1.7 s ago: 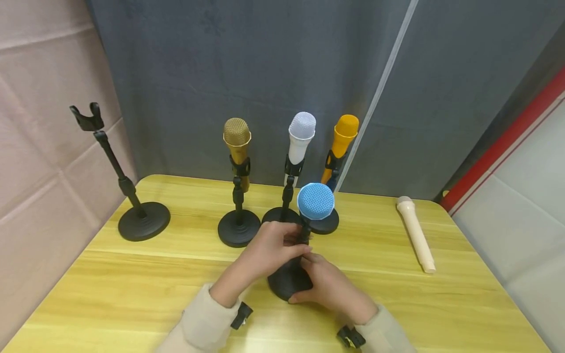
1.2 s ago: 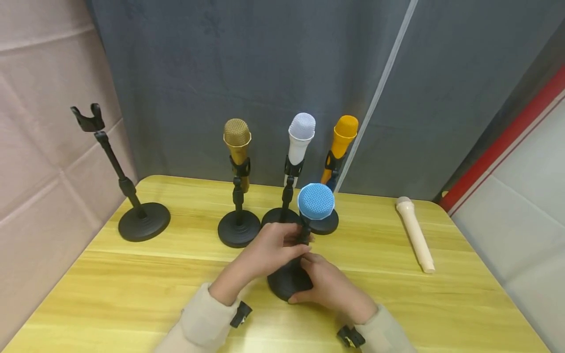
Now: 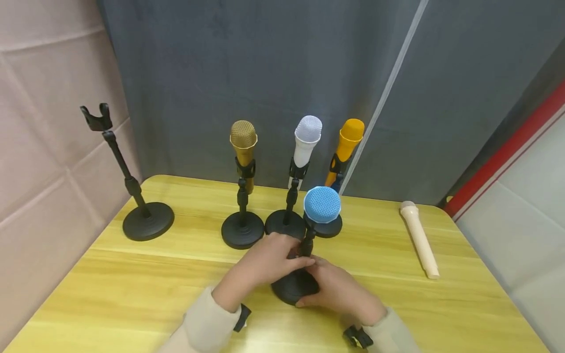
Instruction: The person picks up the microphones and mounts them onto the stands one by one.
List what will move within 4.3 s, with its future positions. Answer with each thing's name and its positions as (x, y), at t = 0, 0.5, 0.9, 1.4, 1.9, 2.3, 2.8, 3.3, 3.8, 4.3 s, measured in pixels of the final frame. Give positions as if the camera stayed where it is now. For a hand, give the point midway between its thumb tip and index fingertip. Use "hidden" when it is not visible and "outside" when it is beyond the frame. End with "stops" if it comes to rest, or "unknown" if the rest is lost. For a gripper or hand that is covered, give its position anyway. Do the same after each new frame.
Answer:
blue microphone on black stand: (311, 232) (310, 234) (305, 237) (283, 247) (252, 251) (230, 246) (208, 234) (194, 218) (190, 205) (188, 195)
left hand: (310, 262) (294, 292) (290, 293) (273, 302) (249, 309) (232, 308) (215, 299) (202, 287) (197, 272) (192, 263)
right hand: (296, 286) (298, 289) (294, 293) (276, 303) (251, 305) (233, 303) (217, 293) (204, 277) (200, 264) (196, 251)

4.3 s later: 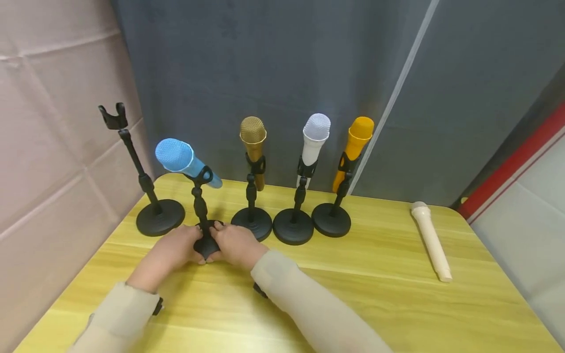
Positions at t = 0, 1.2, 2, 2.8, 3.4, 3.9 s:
blue microphone on black stand: (198, 192) (197, 177) stops
left hand: (201, 258) (201, 243) (201, 223) (139, 177) (124, 164) (132, 163)
right hand: (205, 247) (205, 232) (215, 246) (302, 231) (382, 205) (426, 217)

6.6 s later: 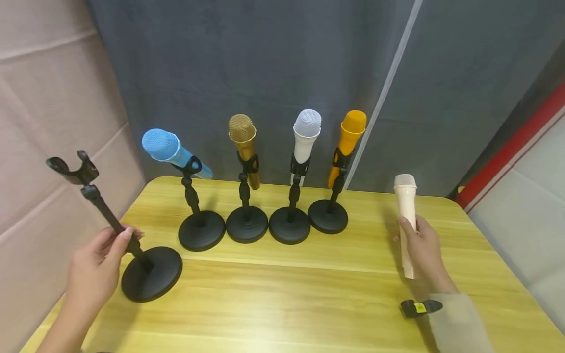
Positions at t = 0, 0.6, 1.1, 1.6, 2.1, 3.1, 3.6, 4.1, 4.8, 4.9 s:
black microphone stand: (130, 241) (141, 245) (164, 245) (203, 240) (243, 231) (286, 221) (305, 221) (315, 223) stops
cream microphone: (407, 218) (398, 213) (393, 207) (383, 204) (391, 197) (377, 181) (368, 166) (370, 144) (353, 140) (349, 142)
left hand: (130, 232) (144, 238) (171, 243) (211, 244) (251, 241) (293, 234) (311, 236) (321, 235) stops
right hand: (405, 217) (393, 210) (387, 207) (374, 210) (377, 206) (365, 183) (353, 167) (352, 141) (336, 138) (332, 141)

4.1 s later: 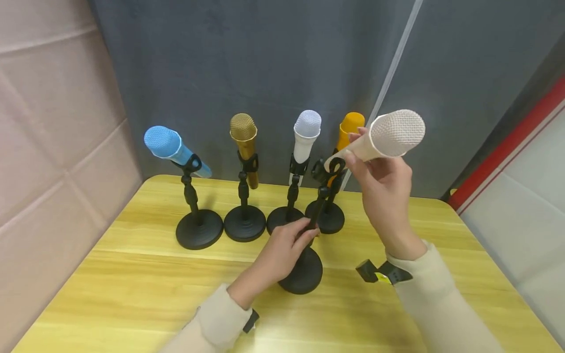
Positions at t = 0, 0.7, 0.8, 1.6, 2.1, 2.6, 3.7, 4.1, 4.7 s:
cream microphone: (373, 144) (356, 140) (352, 142) (345, 144) (345, 152) (341, 154) stops
right hand: (352, 141) (337, 139) (333, 141) (323, 149) (323, 150) (317, 156) (309, 234) (303, 249) (297, 271)

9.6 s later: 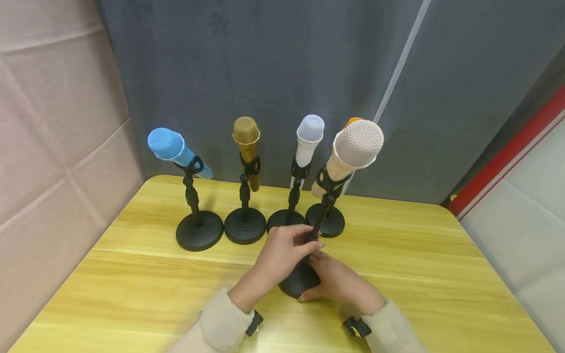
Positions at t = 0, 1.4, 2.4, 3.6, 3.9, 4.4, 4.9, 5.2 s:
black microphone stand: (316, 228) (315, 230) (305, 260) stops
cream microphone: (344, 161) (344, 160) (327, 200) stops

